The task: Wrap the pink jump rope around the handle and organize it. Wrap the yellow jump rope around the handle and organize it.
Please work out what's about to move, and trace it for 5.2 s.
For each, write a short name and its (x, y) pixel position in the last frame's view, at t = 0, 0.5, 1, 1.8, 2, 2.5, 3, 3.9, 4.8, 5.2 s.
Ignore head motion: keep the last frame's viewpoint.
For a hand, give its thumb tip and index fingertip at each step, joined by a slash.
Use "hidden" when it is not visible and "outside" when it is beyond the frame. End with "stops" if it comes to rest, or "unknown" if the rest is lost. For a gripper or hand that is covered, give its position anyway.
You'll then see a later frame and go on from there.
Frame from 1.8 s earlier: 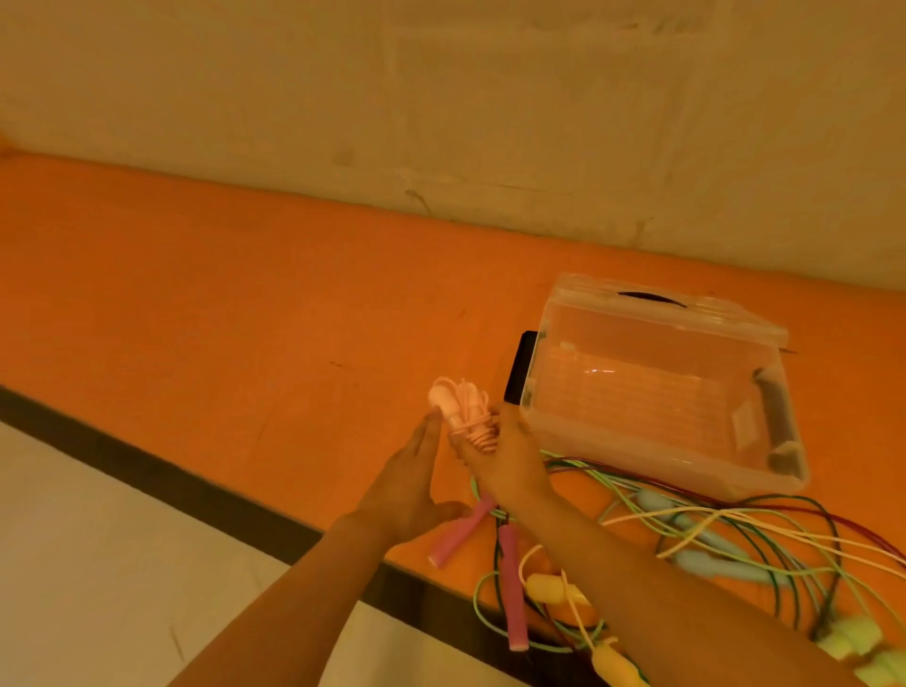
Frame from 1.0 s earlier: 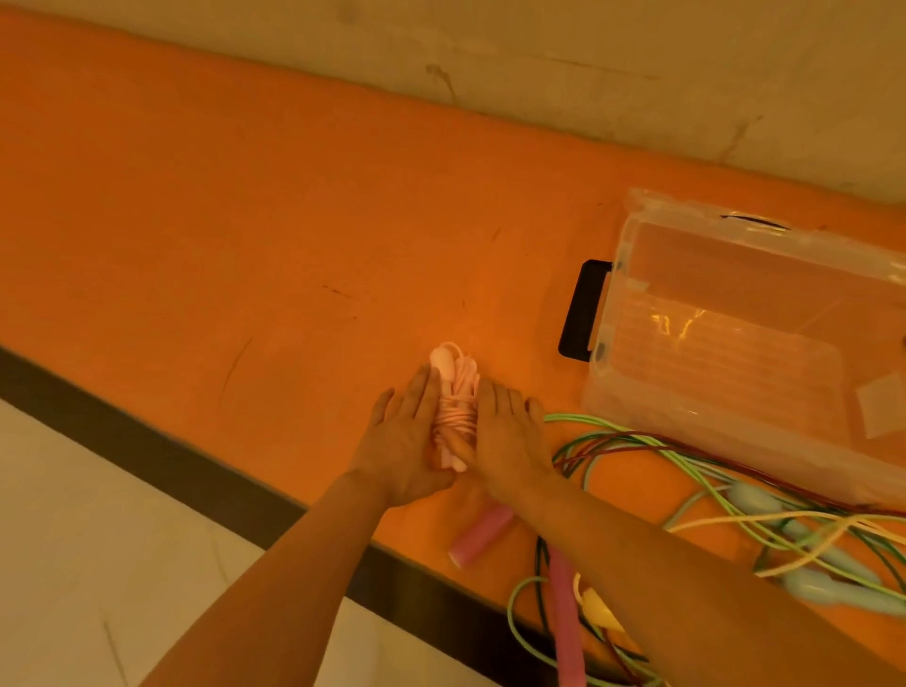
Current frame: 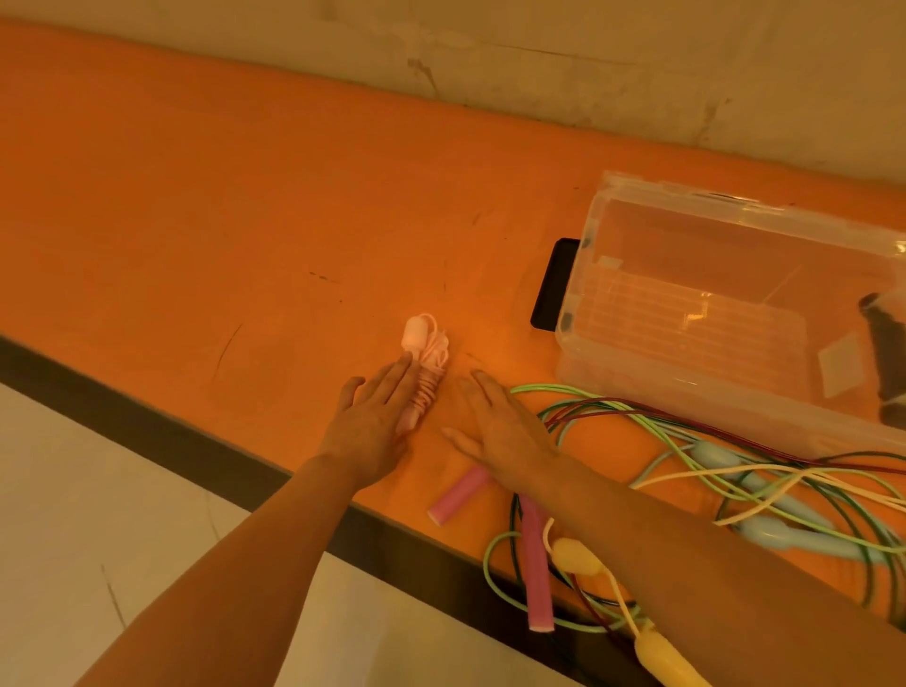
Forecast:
yellow jump rope: (609, 595) (609, 595) (609, 595) (645, 588) (623, 557) (589, 528) (558, 516) (668, 451) (696, 340) (644, 332)
left hand: (410, 428)/(417, 357) (480, 470)/(488, 407) (610, 548)/(613, 471) (673, 656)/(687, 617) (662, 630)/(689, 596) (606, 562)/(641, 529) (597, 575)/(635, 500) (666, 548)/(741, 471) (894, 440)/(857, 436) outside/(836, 374)
right hand: (444, 425)/(458, 370) (526, 467)/(535, 423) (700, 516)/(678, 474) outside/(735, 636) (747, 678)/(723, 614) (689, 601)/(676, 551) (641, 608)/(640, 545) (784, 557)/(794, 509) (757, 558)/(789, 432) (761, 496)/(754, 471)

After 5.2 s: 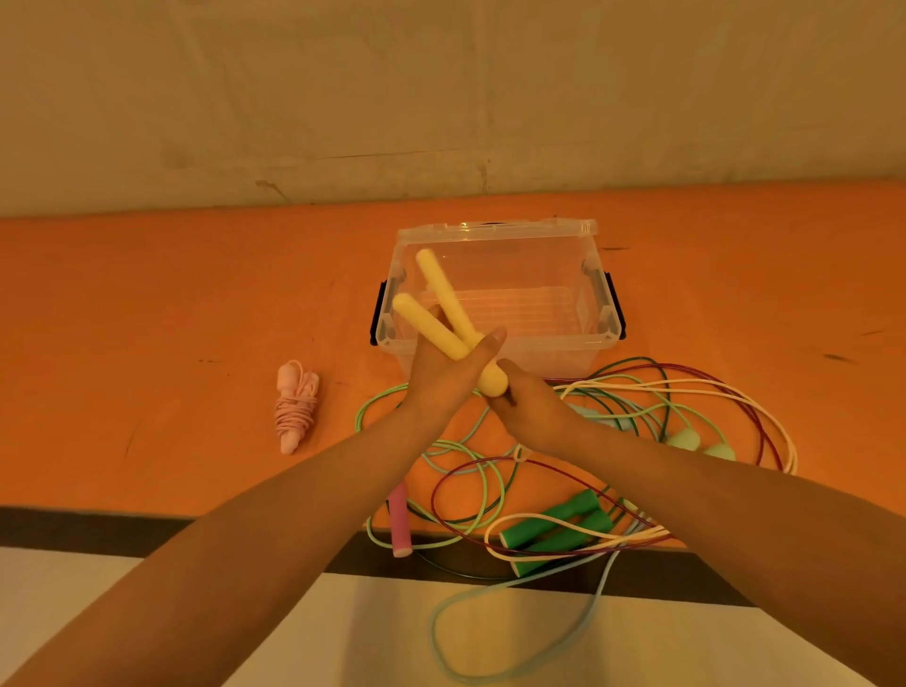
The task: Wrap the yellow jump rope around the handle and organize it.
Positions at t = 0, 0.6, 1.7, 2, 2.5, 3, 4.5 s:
yellow jump rope: (452, 326) (473, 346) (457, 346) (463, 355) (456, 350) (489, 383) (475, 380)
left hand: (506, 327)/(472, 305) (466, 392)/(463, 290) (490, 345)/(482, 327) (491, 322)/(474, 320) (501, 361)/(460, 328) (480, 423)/(488, 326) (429, 407)/(431, 372)
right hand: (488, 392)/(485, 380) (516, 382)/(516, 371) (497, 365)/(502, 372) (461, 378)/(484, 312) (486, 386)/(486, 353) (517, 375)/(506, 357) (506, 418)/(530, 375)

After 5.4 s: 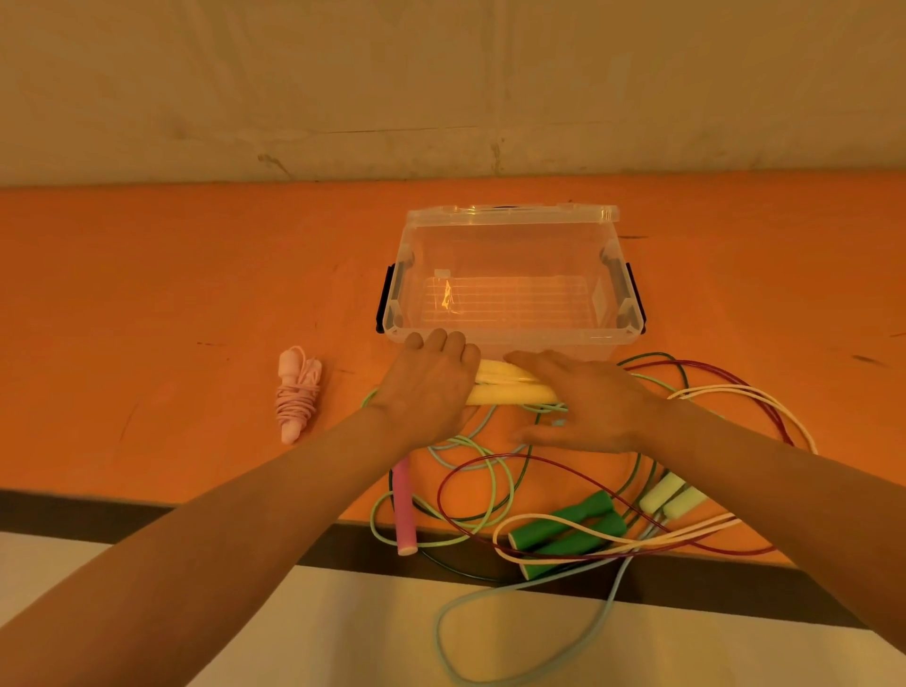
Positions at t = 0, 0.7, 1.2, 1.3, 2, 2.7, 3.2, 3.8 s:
yellow jump rope: (498, 382) (505, 387) (508, 390) (508, 390) (508, 389) (483, 391) (466, 364) (466, 368)
left hand: (463, 403)/(453, 367) (510, 406)/(492, 351) (511, 415)/(488, 354) (509, 413)/(497, 350) (488, 415)/(477, 358) (459, 418)/(448, 364) (446, 397)/(421, 353) (438, 404)/(418, 359)
right hand: (514, 428)/(503, 349) (528, 398)/(527, 367) (538, 405)/(533, 367) (536, 403)/(529, 364) (533, 405)/(526, 360) (562, 385)/(559, 391) (562, 374)/(556, 378) (569, 369)/(562, 356)

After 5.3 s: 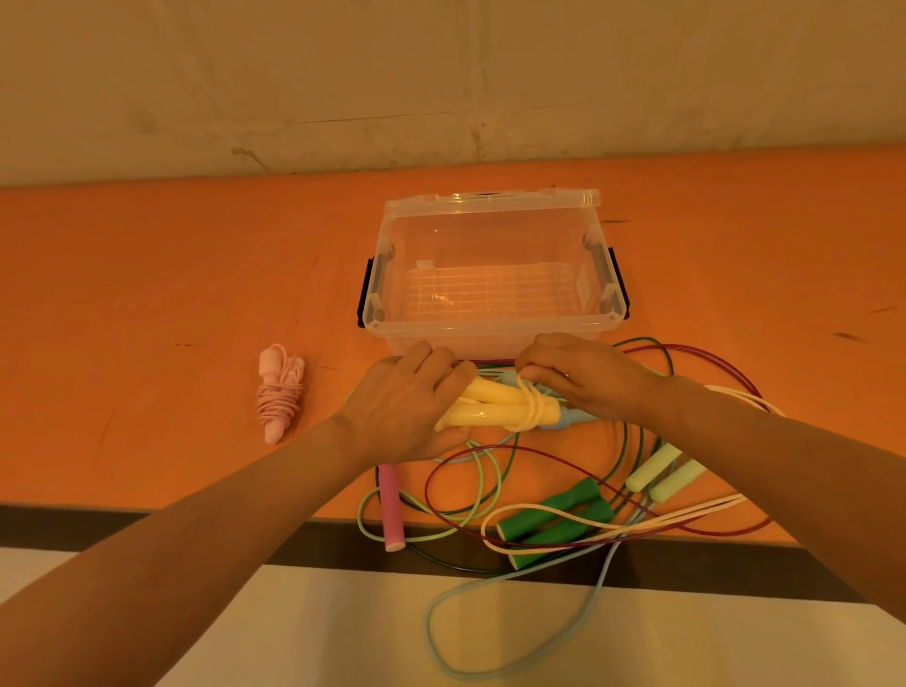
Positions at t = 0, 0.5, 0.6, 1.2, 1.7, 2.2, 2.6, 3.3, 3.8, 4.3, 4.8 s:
yellow jump rope: (490, 405) (485, 343) (491, 352) (436, 289) (404, 303) (482, 376) (512, 375) (511, 373) (503, 352) (447, 277) (437, 284)
left hand: (471, 422)/(467, 364) (477, 364)/(456, 330) (480, 369)/(461, 332) (433, 315)/(406, 300) (394, 323)/(361, 301) (447, 406)/(446, 352) (488, 379)/(488, 331) (485, 377)/(487, 332) (478, 359)/(475, 312) (448, 304)/(412, 263) (440, 304)/(403, 254)
right hand: (520, 371)/(513, 372) (524, 325)/(525, 361) (517, 341)/(517, 374) (520, 361)/(525, 368) (547, 361)/(527, 336) (542, 290)/(533, 276) (567, 307)/(555, 295) (594, 267)/(585, 261) (554, 314)/(535, 309) (539, 344)/(526, 339) (521, 373)/(503, 363)

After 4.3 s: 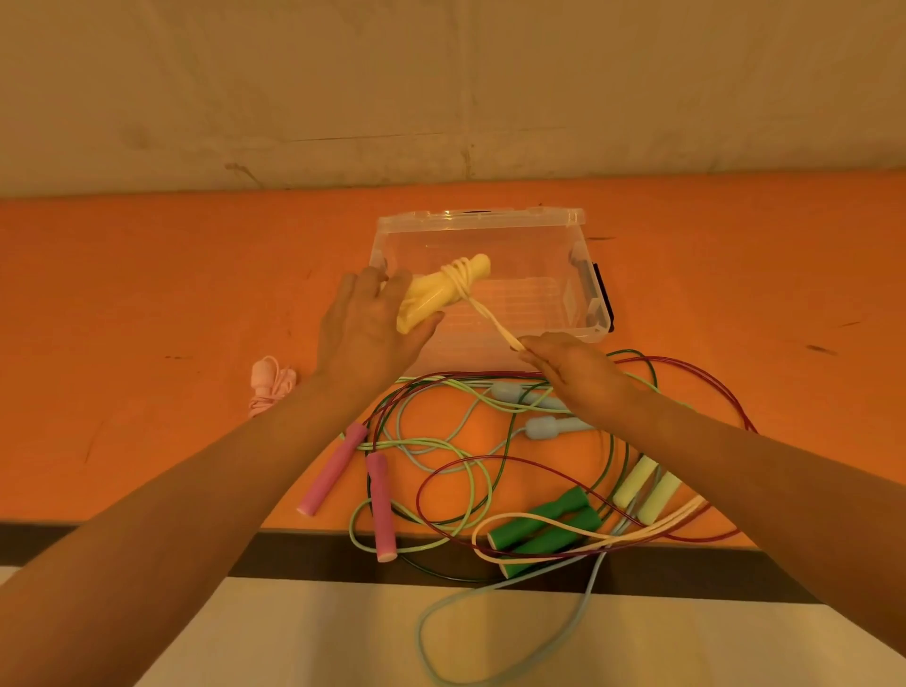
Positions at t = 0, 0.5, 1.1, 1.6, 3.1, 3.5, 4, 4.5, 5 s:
yellow jump rope: (439, 290) (430, 297) (469, 339) (493, 403) (427, 313) (423, 289) (403, 289) (402, 334) (478, 423)
left hand: (440, 316)/(406, 277) (432, 316)/(397, 268) (454, 372)/(432, 328) (477, 407)/(476, 360) (428, 334)/(404, 293) (427, 313)/(403, 284) (408, 306)/(382, 289) (402, 347)/(373, 309) (465, 432)/(464, 385)
right hand: (527, 354)/(515, 350) (510, 383)/(493, 373) (495, 343)/(489, 342) (520, 343)/(502, 337) (585, 346)/(519, 303) (548, 363)/(490, 321) (519, 372)/(477, 339) (519, 365)/(492, 355) (506, 352)/(507, 343)

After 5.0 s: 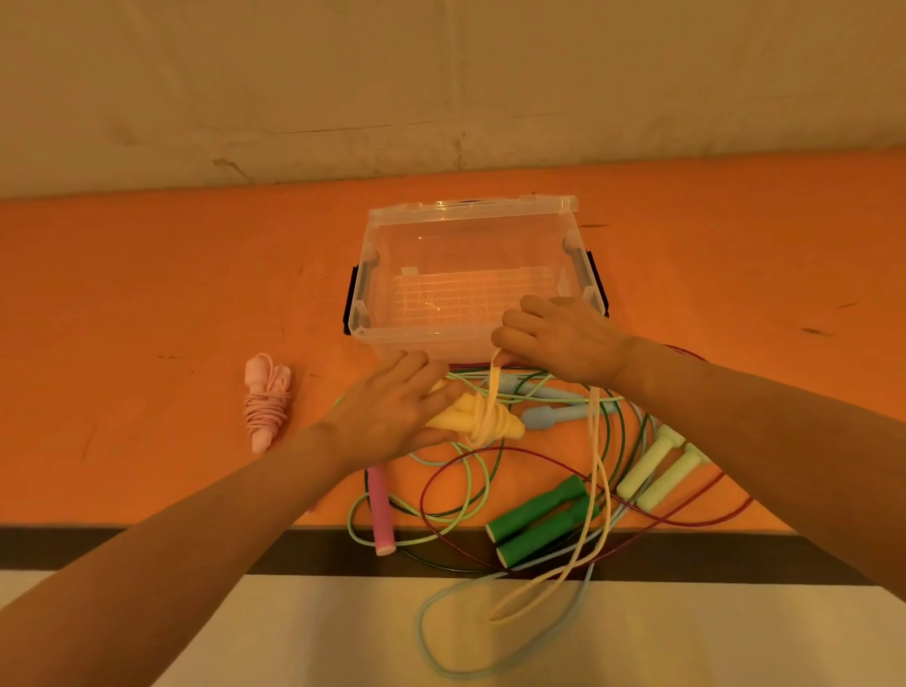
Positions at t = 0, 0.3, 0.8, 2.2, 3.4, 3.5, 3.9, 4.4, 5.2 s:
yellow jump rope: (473, 415) (483, 421) (492, 432) (479, 408) (403, 288) (374, 268) (365, 268) (410, 315) (495, 392)
left hand: (460, 425)/(458, 378) (466, 427)/(470, 375) (477, 444)/(480, 392) (467, 421)/(464, 366) (401, 310)/(380, 287) (375, 293)/(358, 276) (372, 287)/(344, 282) (408, 324)/(383, 295) (468, 396)/(477, 349)
right hand: (500, 344)/(500, 334) (519, 344)/(506, 346) (509, 344)/(501, 341) (487, 322)/(521, 319) (507, 329)/(508, 323) (514, 329)/(509, 316) (510, 352)/(500, 334) (493, 368)/(475, 353) (521, 327)/(510, 316)

